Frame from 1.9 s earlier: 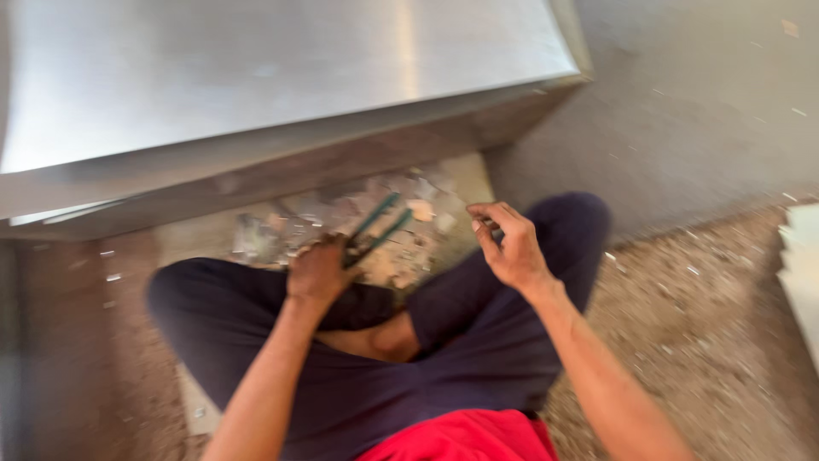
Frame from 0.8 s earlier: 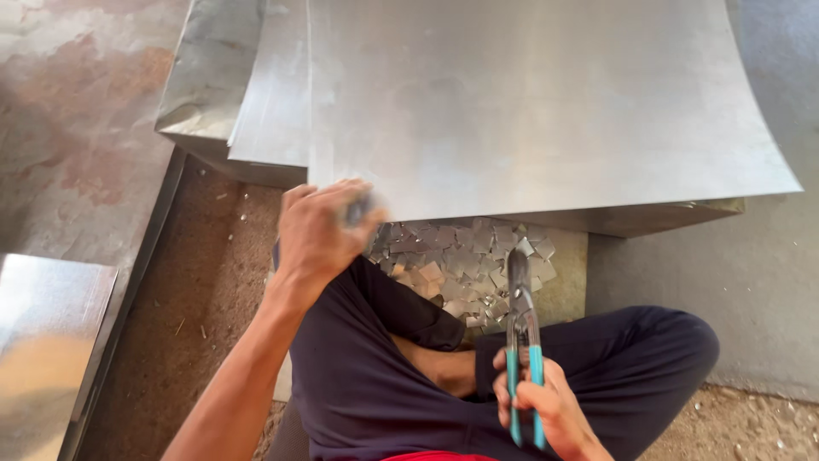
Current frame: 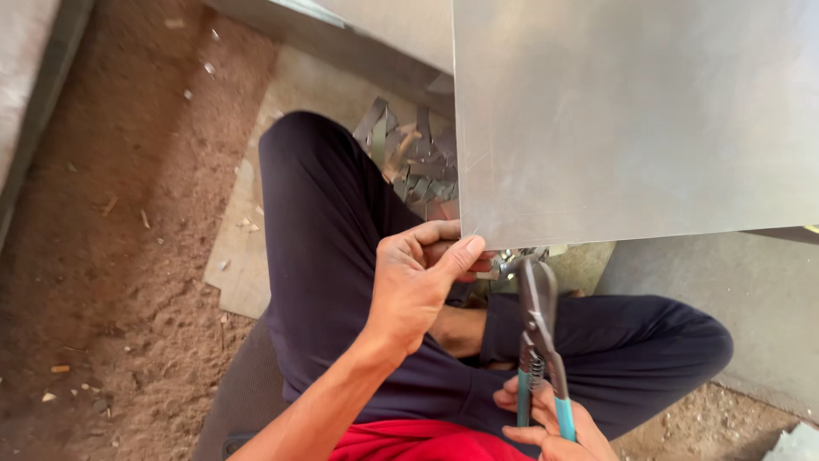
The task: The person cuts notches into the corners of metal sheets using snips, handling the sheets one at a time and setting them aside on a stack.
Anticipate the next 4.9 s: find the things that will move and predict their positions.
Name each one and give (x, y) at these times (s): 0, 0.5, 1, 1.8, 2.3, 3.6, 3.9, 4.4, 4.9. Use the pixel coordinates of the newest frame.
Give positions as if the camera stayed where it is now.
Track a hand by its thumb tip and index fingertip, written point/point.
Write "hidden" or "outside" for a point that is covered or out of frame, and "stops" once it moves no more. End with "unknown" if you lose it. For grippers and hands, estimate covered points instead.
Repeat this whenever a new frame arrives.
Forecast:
tin snips with teal handles: (539, 343) (523, 333) (530, 339) (563, 358) (547, 340) (573, 366) (511, 344) (481, 310) (487, 316)
silver metal sheet: (646, 115) (602, 136) (603, 148) (569, 122) (450, 145) (507, 103) (608, 142) (577, 146) (577, 156)
left hand: (474, 239)/(478, 228) (477, 243)/(479, 234) (479, 252)/(484, 245) (502, 195)/(494, 253) (571, 264)/(569, 257) (270, 123)/(282, 116) (456, 220)/(460, 224) (447, 234)/(447, 227) (458, 229)/(455, 226)
right hand: (543, 432)/(508, 377) (534, 429)/(494, 364) (544, 429)/(516, 392) (582, 439)/(537, 391) (518, 403)/(503, 351) (553, 416)/(545, 413) (519, 432)/(501, 383) (476, 399)/(449, 345) (483, 389)/(478, 388)

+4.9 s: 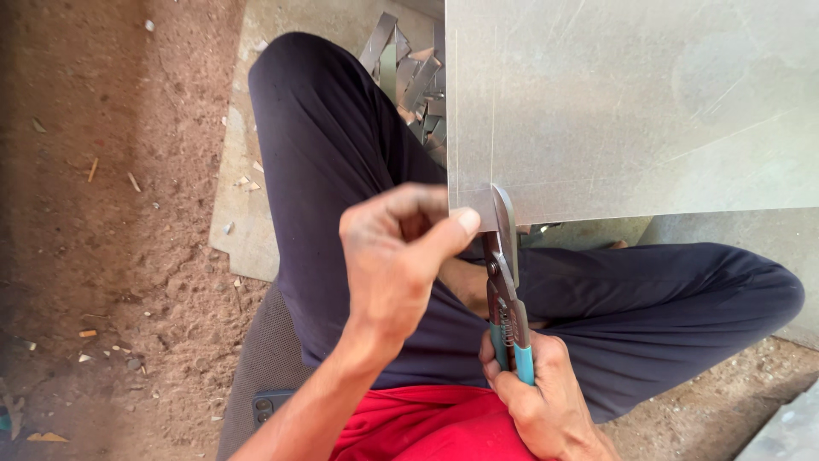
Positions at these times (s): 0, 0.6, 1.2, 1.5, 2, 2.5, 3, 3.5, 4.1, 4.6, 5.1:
tin snips with teal handles: (507, 289) (600, 359) (600, 346) (597, 339) (633, 368) (591, 321) (515, 296) (518, 288) (526, 288) (565, 312) (583, 293)
silver metal sheet: (640, 102) (538, 76) (583, 113) (585, 112) (525, 75) (561, 46) (624, 76) (599, 92) (623, 88) (471, 80) (460, 102)
left hand: (470, 212)/(466, 206) (605, 242)/(604, 259) (656, 291)/(650, 279) (658, 287)/(656, 276) (708, 301)/(685, 275) (413, 104)/(420, 120) (440, 218)/(444, 207) (457, 218)/(460, 210) (448, 107)/(431, 172) (602, 211)/(602, 207) (607, 220)/(606, 207)
right hand: (500, 370)/(494, 368) (569, 432)/(551, 370) (561, 419)/(553, 353) (558, 398)/(545, 386) (591, 400)/(586, 385) (562, 383)/(551, 372) (525, 398)/(495, 341) (525, 380)/(501, 339) (538, 367)/(536, 366) (537, 392)/(520, 338) (549, 371)/(535, 340)

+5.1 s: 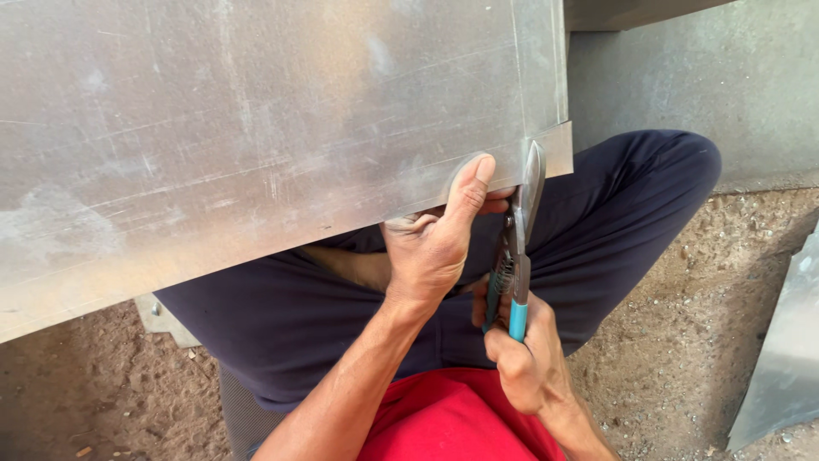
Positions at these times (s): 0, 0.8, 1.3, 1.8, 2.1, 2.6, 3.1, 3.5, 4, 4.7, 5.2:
tin snips with teal handles: (517, 248) (538, 234) (484, 262) (381, 266) (390, 257) (426, 269) (540, 302) (551, 284) (527, 283) (557, 326) (557, 326)
silver metal sheet: (275, 122) (196, 115) (396, 60) (316, 72) (314, 76) (346, 57) (391, 77) (436, 85) (372, 63) (540, 46) (705, 205)
left hand: (481, 175)/(481, 161) (446, 190)/(431, 161) (300, 197)/(317, 195) (276, 221)/(292, 209) (277, 220)/(292, 208) (228, 122)/(275, 168) (551, 214)/(551, 208) (558, 217)/(556, 205) (545, 183)/(520, 178) (264, 134)/(255, 135) (689, 265)/(682, 260)
right hand: (500, 340)/(484, 312) (542, 301)/(539, 293) (500, 342)/(479, 317) (420, 363)/(383, 302) (426, 344)/(404, 326) (466, 343)/(456, 331) (497, 369)/(484, 309) (515, 362)/(500, 315) (530, 337)/(546, 319) (589, 269)/(581, 257) (599, 409)/(586, 398)

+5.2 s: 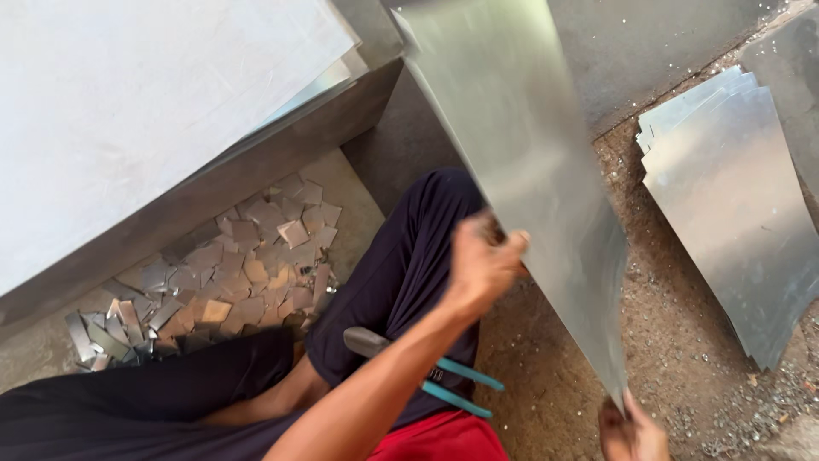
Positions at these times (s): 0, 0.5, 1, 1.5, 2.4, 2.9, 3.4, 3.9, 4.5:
tin snips with teal handles: (420, 369) (420, 369) (420, 369) (420, 369) (420, 369) (406, 348) (168, 457) outside outside
silver metal sheet: (531, 173) (575, 214) (584, 241) (556, 233) stops
silver metal sheet: (134, 96) (134, 96) (134, 96) (134, 96) (97, 169) (209, 115) (220, 113) (244, 152) (252, 155)
left hand: (518, 235)/(517, 233) (560, 289)/(553, 291) (535, 291)/(525, 284) (54, 166)/outside (75, 281)/outside outside (140, 386)/(151, 366) (133, 396)/(151, 375) (90, 363)/(111, 377)
right hand: (626, 390)/(613, 385) (617, 374)/(607, 372) (610, 363)/(632, 358) (524, 265)/(526, 253) (551, 273)/(553, 270) (490, 343)/(508, 325) (414, 369)/(395, 358) (356, 413)/(320, 367) (369, 387)/(361, 386)

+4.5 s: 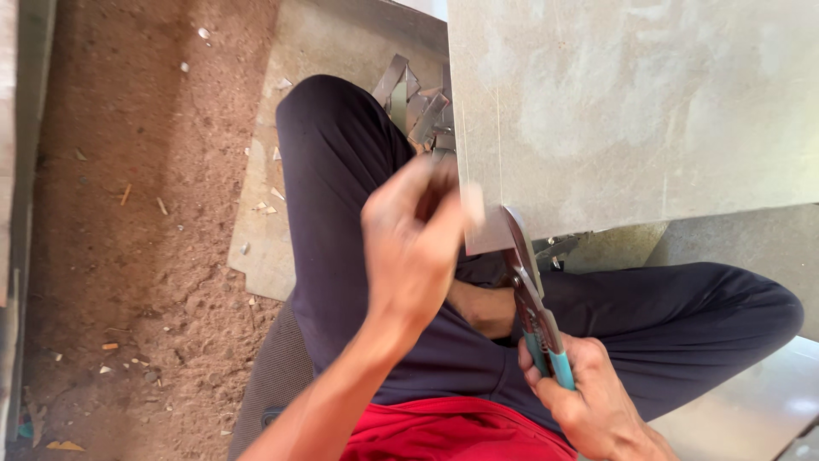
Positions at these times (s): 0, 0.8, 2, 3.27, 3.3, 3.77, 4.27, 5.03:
tin snips with teal handles: (536, 305) (721, 328) (682, 339) (515, 277) (517, 279) (631, 352) (758, 326) (752, 325)
silver metal sheet: (640, 109) (391, 94) (420, 74) (658, 124) (659, 125) (593, 107) (438, 122) (433, 114)
left hand: (477, 180)/(466, 203) (633, 259)/(630, 255) (538, 199)/(514, 171) (485, 227)/(486, 222) (486, 226)/(487, 222) (535, 185)/(539, 227) (662, 259)/(661, 253) (684, 233)/(667, 227)
right hand: (547, 385)/(534, 373) (577, 406)/(557, 347) (602, 391)/(601, 384) (544, 395)/(534, 375) (544, 396)/(537, 386) (600, 425)/(568, 366) (587, 392)/(578, 337) (633, 374)/(634, 379)

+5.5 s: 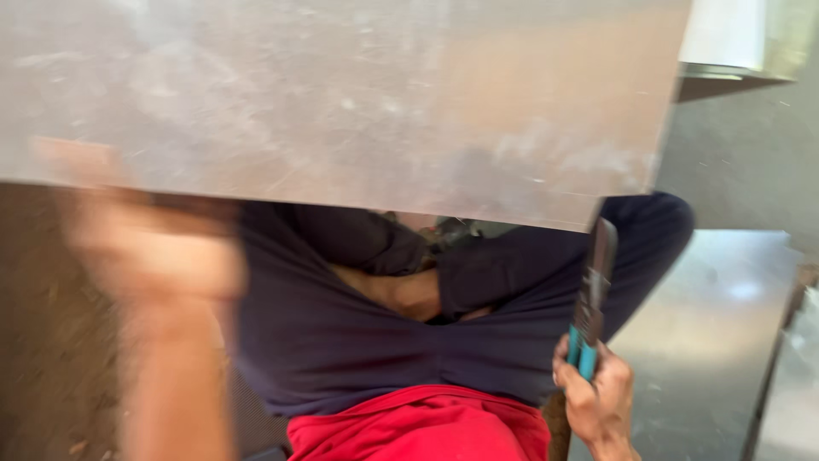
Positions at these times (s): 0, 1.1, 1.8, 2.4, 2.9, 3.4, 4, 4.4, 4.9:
tin snips with teal handles: (590, 305) (408, 272) (432, 281) (548, 317) (549, 311) (600, 355) (526, 316) (485, 299) (496, 299)
silver metal sheet: (339, 96) (393, 101) (434, 96) (406, 116) (404, 120) (386, 110) (543, 94) (528, 108) (529, 119)
left hand: (113, 162)/(162, 120) (306, 229)/(318, 221) (273, 129)/(295, 189) (548, 236)/(551, 228) (549, 239)/(552, 232) (617, 240)/(597, 226) (343, 203)/(356, 205) (411, 222)/(419, 217) (421, 224)/(425, 221)
right hand: (567, 362)/(563, 355) (430, 364)/(400, 316) (466, 358)/(449, 347) (523, 398)/(506, 335) (521, 387)/(511, 370) (560, 394)/(553, 380) (528, 393)/(513, 372) (495, 396)/(472, 345) (502, 383)/(491, 371)

